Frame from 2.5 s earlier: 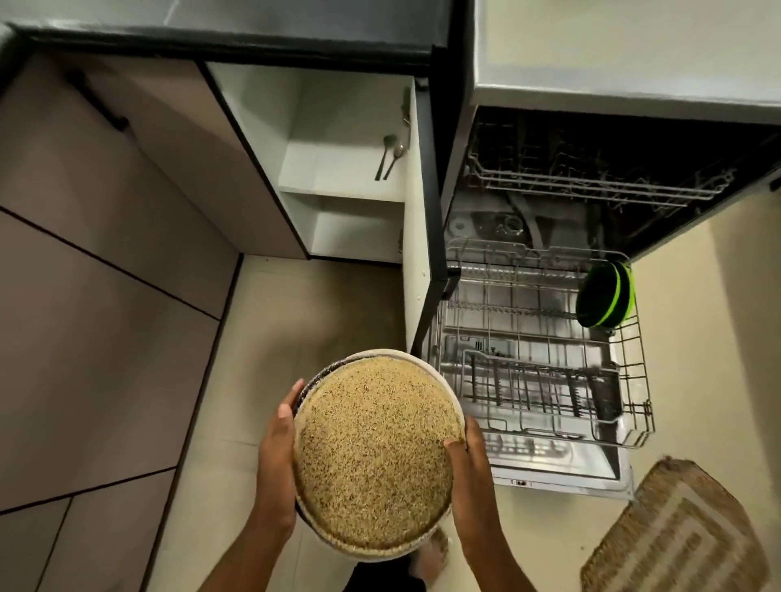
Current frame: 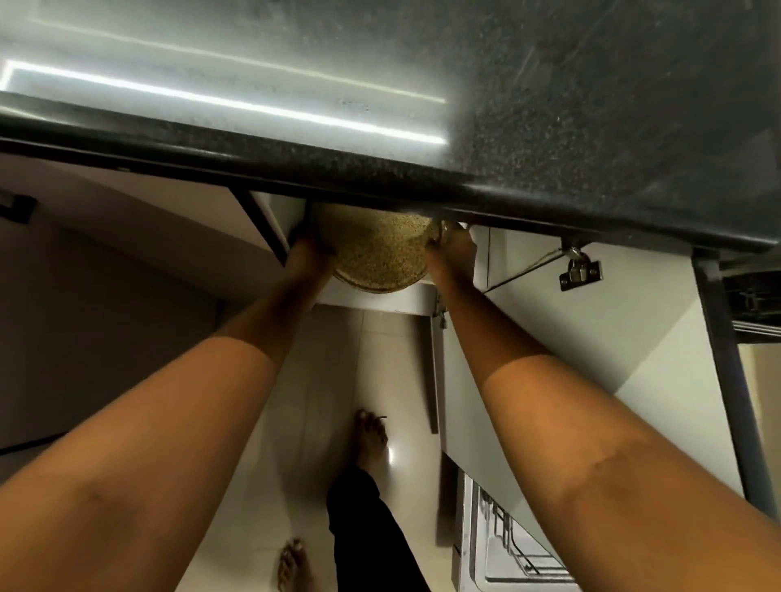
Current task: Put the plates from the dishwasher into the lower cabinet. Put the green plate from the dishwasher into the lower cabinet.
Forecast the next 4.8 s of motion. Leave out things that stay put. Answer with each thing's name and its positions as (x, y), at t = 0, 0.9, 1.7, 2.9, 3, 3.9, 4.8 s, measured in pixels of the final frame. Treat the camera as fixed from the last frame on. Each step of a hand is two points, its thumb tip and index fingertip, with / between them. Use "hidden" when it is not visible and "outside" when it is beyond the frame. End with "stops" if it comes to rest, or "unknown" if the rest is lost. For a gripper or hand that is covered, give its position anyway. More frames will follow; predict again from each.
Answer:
stack of plates with speckled tan top: (378, 242) (378, 222) (383, 217) stops
green plate: (700, 407) (700, 407) (700, 407) (700, 407) (700, 407) (711, 393) (665, 418)
left hand: (334, 252)/(323, 243) (346, 334)/(362, 281) (343, 389)/(359, 347) outside outside (742, 503)/(704, 471) (677, 433)/(633, 427)
right hand: (433, 237)/(437, 230) (379, 349)/(392, 276) (395, 397)/(400, 345) outside outside (736, 430)/(737, 428) (756, 445)/(753, 446)

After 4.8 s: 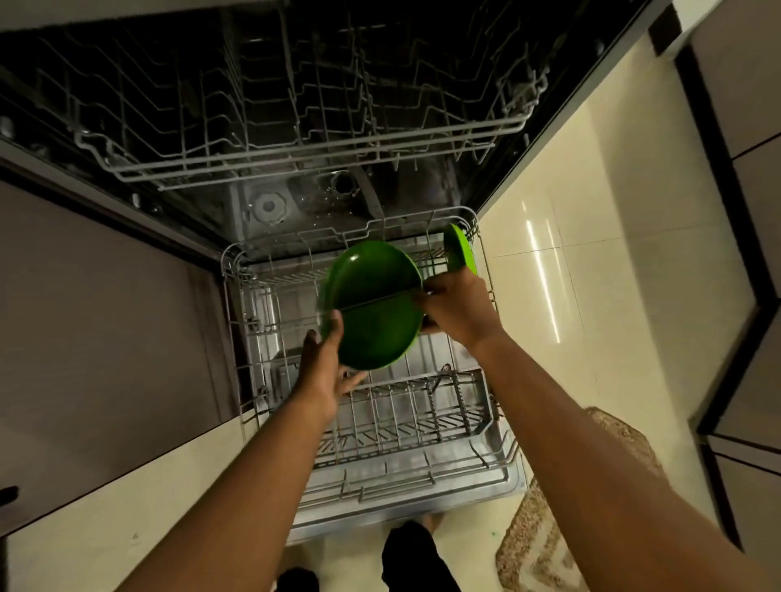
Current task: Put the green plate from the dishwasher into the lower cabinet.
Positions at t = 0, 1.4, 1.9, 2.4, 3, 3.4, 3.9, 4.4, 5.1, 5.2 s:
green plate: (371, 304) (346, 355) (284, 421) outside outside outside outside outside (118, 302) (126, 288)
green plate: (460, 250) (472, 316) (434, 444) outside hidden hidden outside outside (97, 305) (107, 289)
left hand: (338, 316)/(329, 325) (286, 370)/(285, 347) (194, 447)/(200, 414) outside unknown
right hand: (419, 303)/(414, 306) (522, 339)/(517, 330) (508, 500)/(496, 499) outside unknown

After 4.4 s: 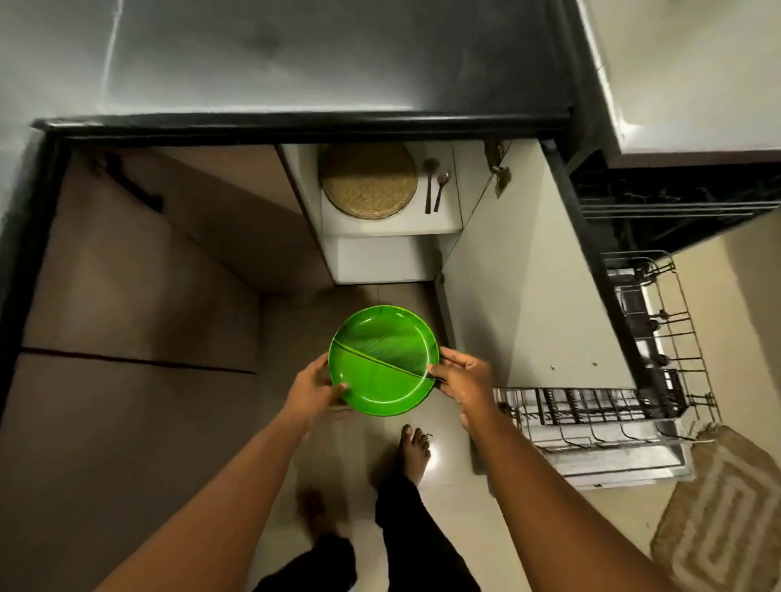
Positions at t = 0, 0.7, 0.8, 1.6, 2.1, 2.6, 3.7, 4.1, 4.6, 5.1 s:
green plate: (383, 361) (374, 293) (373, 284) hidden hidden hidden hidden hidden hidden hidden
green plate: (384, 360) (374, 292) (373, 282) (376, 253) (376, 253) (376, 253) (376, 253) (376, 253) hidden hidden
cabinet door: (537, 281) (537, 281) (537, 281) (537, 281) (537, 281) (537, 281) (494, 286) (469, 246) (430, 237) (420, 231)
left hand: (345, 388)/(336, 356) (353, 305)/(355, 301) (350, 293)/(352, 296) (352, 293)/(353, 278) (346, 360)/(340, 325) (379, 401)/(377, 333) (547, 399)/(527, 337) (507, 359)/(492, 312) (352, 308)/(342, 237) (307, 271)/(301, 186)
right hand: (429, 375)/(433, 354) (396, 298)/(399, 291) (398, 294)/(397, 287) (387, 287)/(392, 272) (380, 339)/(392, 306) (473, 420)/(492, 361) (584, 427)/(596, 352) (487, 425)/(469, 341) (389, 349)/(349, 256) (329, 279)/(316, 187)

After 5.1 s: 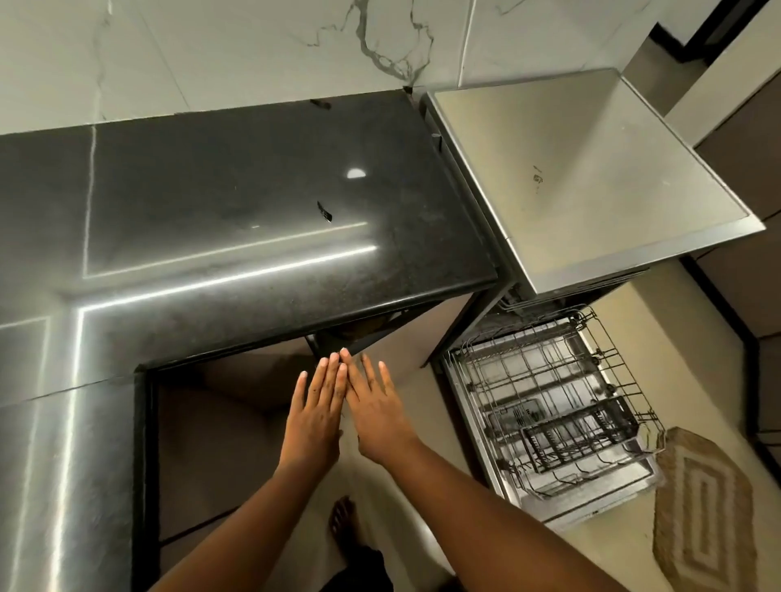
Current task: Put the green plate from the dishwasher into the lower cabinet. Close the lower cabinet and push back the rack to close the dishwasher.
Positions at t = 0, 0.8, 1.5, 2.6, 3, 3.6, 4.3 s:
cabinet door: (403, 339) (403, 339) (384, 342) stops
lower dishwasher rack: (552, 403) (552, 403) (552, 403) (552, 403) (552, 403) (552, 403) (559, 369)
left hand: (346, 423)/(335, 367) (333, 393)/(314, 339) (419, 397)/(419, 354) (706, 544)/(688, 498) (674, 514)/(653, 478) (609, 477)/(596, 485) (559, 438)/(557, 443)
right hand: (363, 424)/(344, 363) (367, 386)/(353, 326) (425, 392)/(430, 336) outside/(767, 528) (768, 525)/(751, 501) (659, 469)/(657, 467) (619, 439)/(620, 432)

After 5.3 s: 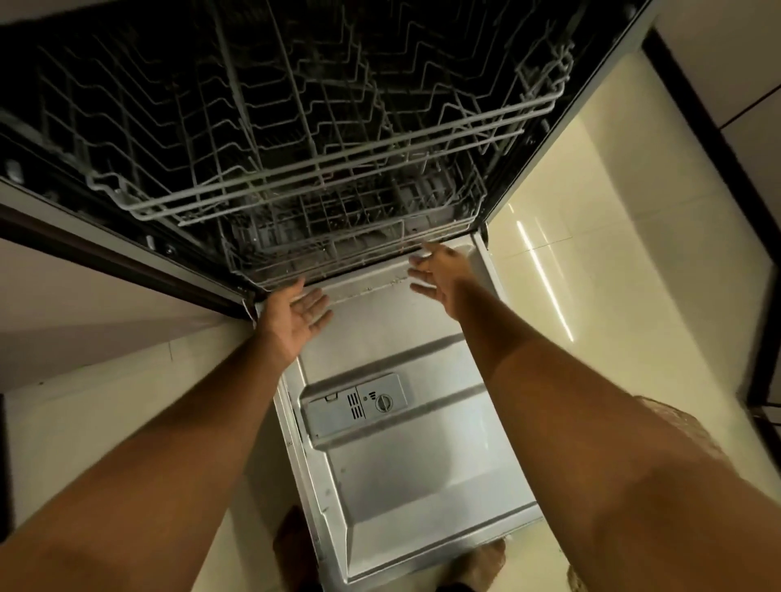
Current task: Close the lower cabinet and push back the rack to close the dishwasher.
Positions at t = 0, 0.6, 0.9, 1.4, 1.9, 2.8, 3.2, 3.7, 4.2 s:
dishwasher door: (397, 409) (397, 409) (397, 409) (395, 383) (428, 406) (415, 278) (373, 189) (356, 193) (356, 189)
left hand: (308, 285)/(314, 282) (403, 520)/(403, 518) (400, 570)/(398, 558) (330, 567)/(329, 580) outside (269, 550)/(32, 578) (284, 372)/(116, 273) (243, 249)/(75, 90) (273, 233)/(95, 64)
right hand: (424, 267)/(416, 246) (524, 551)/(512, 534) (577, 577)/(564, 569) (572, 531)/(529, 524) (614, 557)/(548, 543) (631, 470)/(764, 373) (549, 294)/(706, 85) (475, 197)/outside (445, 170)/outside

